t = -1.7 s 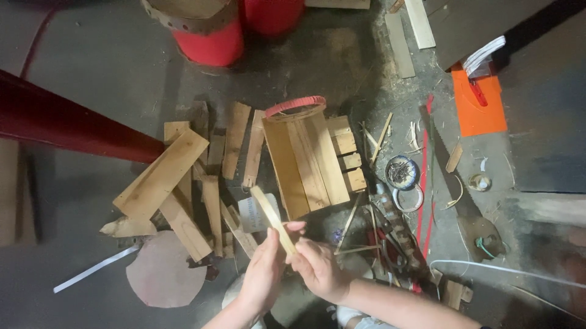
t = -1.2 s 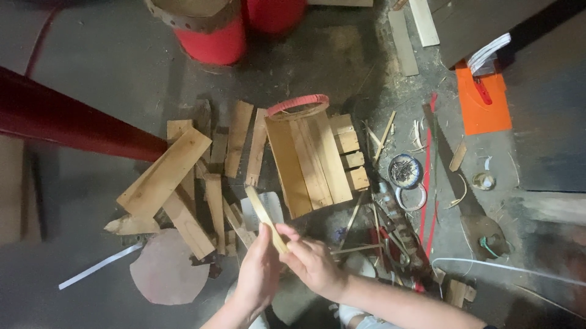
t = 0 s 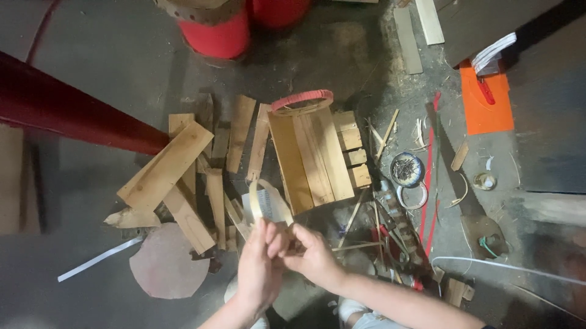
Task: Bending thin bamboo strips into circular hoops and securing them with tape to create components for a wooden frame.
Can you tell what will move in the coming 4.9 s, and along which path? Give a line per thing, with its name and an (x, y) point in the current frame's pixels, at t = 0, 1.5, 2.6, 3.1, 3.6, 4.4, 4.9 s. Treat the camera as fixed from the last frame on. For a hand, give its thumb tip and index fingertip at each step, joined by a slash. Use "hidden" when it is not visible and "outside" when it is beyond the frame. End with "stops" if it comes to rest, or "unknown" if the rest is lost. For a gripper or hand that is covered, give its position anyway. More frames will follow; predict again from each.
thin flexible bamboo strip: (267, 206) (268, 211) (287, 252) (265, 251) (281, 316) (157, 267) (223, 280)
left hand: (257, 220)/(271, 242) (257, 223)/(270, 242) outside/(281, 328) (272, 322)/(259, 324) (242, 271)/(252, 292) (295, 283)/(289, 280) (296, 245)/(293, 234)
right hand: (279, 259)/(278, 247) (282, 261)/(273, 256) (317, 324)/(317, 320) (300, 314)/(294, 306) (361, 245)/(332, 278) (322, 277)/(327, 274) (314, 225)/(314, 219)

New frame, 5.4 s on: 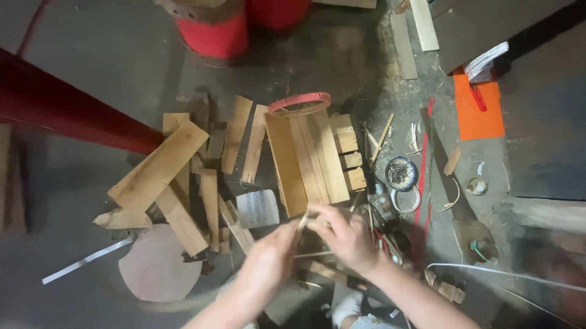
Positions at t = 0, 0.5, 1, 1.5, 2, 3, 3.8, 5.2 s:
thin flexible bamboo strip: (229, 297) (218, 280) (208, 271) (216, 279) (230, 278) (221, 278) (276, 272) hidden
left hand: (292, 232)/(308, 236) (309, 313)/(302, 323) (305, 248)/(305, 247) (315, 270)/(319, 270) (315, 258)/(321, 254) (313, 259)/(316, 253) (254, 266)/(260, 262) unknown
right hand: (309, 221)/(313, 208) (331, 292)/(329, 294) (331, 233)/(325, 232) (324, 269)/(321, 252) (329, 244)/(331, 248) (320, 267)/(313, 263) (305, 280)/(306, 279) (348, 210)/(310, 181)

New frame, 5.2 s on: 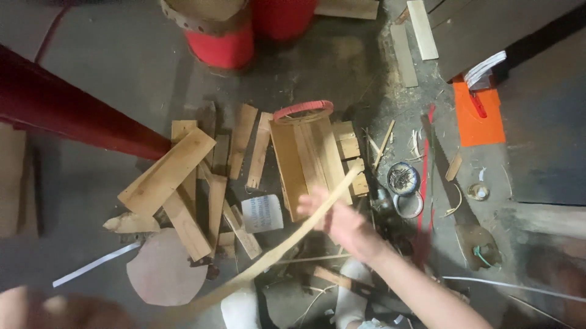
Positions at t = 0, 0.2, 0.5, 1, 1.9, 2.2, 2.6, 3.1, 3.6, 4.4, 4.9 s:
thin flexible bamboo strip: hidden (277, 218) (299, 187) (327, 228) (316, 253) (304, 246) (294, 245) (292, 247) (289, 251) (289, 245) (290, 245)
right hand: (352, 215)/(315, 188) (369, 179)/(358, 175) (369, 163)/(364, 155) (388, 203)/(350, 215) (333, 256)/(337, 270) (323, 253)/(327, 263) (332, 232)/(320, 255) (298, 236)/(313, 251) (290, 243)/(294, 249) (301, 241)/(299, 249) (296, 246)/(296, 251)

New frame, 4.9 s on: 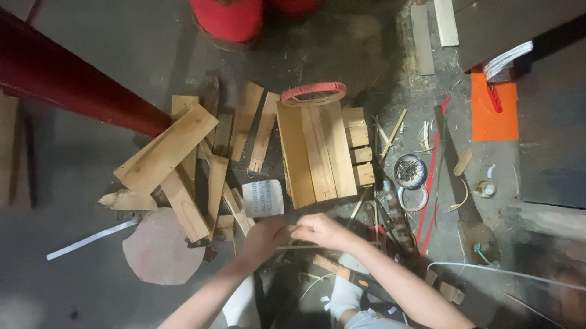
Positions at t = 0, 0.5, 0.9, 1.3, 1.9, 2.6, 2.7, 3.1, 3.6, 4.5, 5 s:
thin flexible bamboo strip: (289, 230) (305, 219) (318, 132) (311, 103) (306, 105) (303, 112) (308, 132) (309, 198) (319, 215) (312, 242) (316, 244)
left hand: (290, 225)/(283, 234) (309, 211)/(295, 227) (307, 125)/(311, 130) (289, 77)/(297, 70) (273, 98)/(279, 94) (281, 108)/(285, 103) (291, 123)/(290, 125) (297, 197)/(301, 209) (287, 202)/(297, 212) (284, 203)/(286, 213) (289, 205)/(291, 215)
right hand: (296, 231)/(295, 236) (310, 225)/(311, 234) (326, 132)/(323, 145) (330, 104)/(331, 118) (326, 107)/(327, 120) (325, 117)/(324, 129) (321, 132)/(320, 145) (317, 197)/(316, 211) (351, 201)/(354, 222) (337, 224)/(347, 243) (338, 230)/(348, 248)

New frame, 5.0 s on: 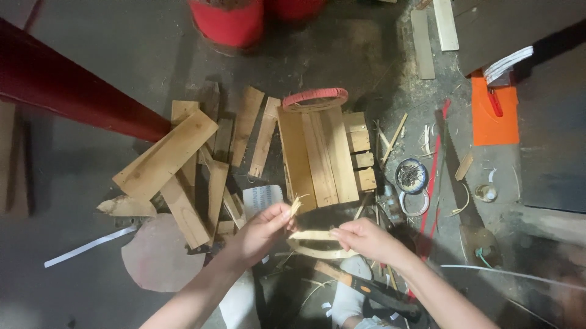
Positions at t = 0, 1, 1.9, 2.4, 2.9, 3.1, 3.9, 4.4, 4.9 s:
thin flexible bamboo strip: (316, 249) (324, 253) (319, 142) (309, 112) (307, 110) (307, 110) (309, 108) (315, 111) (319, 113)
left hand: (289, 210)/(291, 220) (312, 248)/(317, 255) (278, 114)/(289, 120) (282, 113)/(283, 105) (283, 108)/(287, 105) (285, 106)/(288, 102) (285, 107)/(288, 102) (304, 125)/(306, 102) (305, 113)/(309, 110)
right hand: (338, 234)/(348, 253) (330, 228)/(330, 250) (342, 128)/(341, 141) (333, 109)/(333, 122) (331, 105)/(329, 119) (333, 104)/(331, 117) (334, 102)/(330, 113) (332, 106)/(330, 117) (332, 108)/(333, 120)

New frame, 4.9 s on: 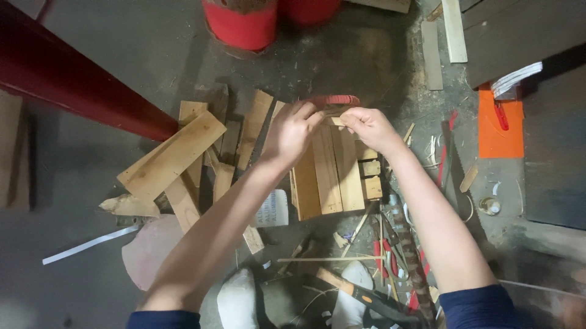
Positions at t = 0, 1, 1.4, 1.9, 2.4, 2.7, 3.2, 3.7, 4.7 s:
thin flexible bamboo strip: (330, 122) (331, 121) (328, 118) (331, 120) (338, 121) (340, 116) (340, 114) (344, 135) (341, 264)
left hand: (317, 121)/(321, 118) (312, 123)/(322, 116) (322, 122)/(320, 122) (324, 123)/(322, 126) (324, 124)/(323, 126) (324, 119)/(325, 121) (324, 115)/(325, 118) (333, 134)/(332, 135) (333, 249)/(333, 249)
right hand: (343, 117)/(343, 129) (342, 112)/(345, 128) (338, 119)/(341, 131) (339, 120)/(340, 131) (371, 111)/(357, 111) (358, 127)/(360, 105) (353, 124)/(360, 99) (345, 137)/(345, 122) (361, 280)/(356, 290)

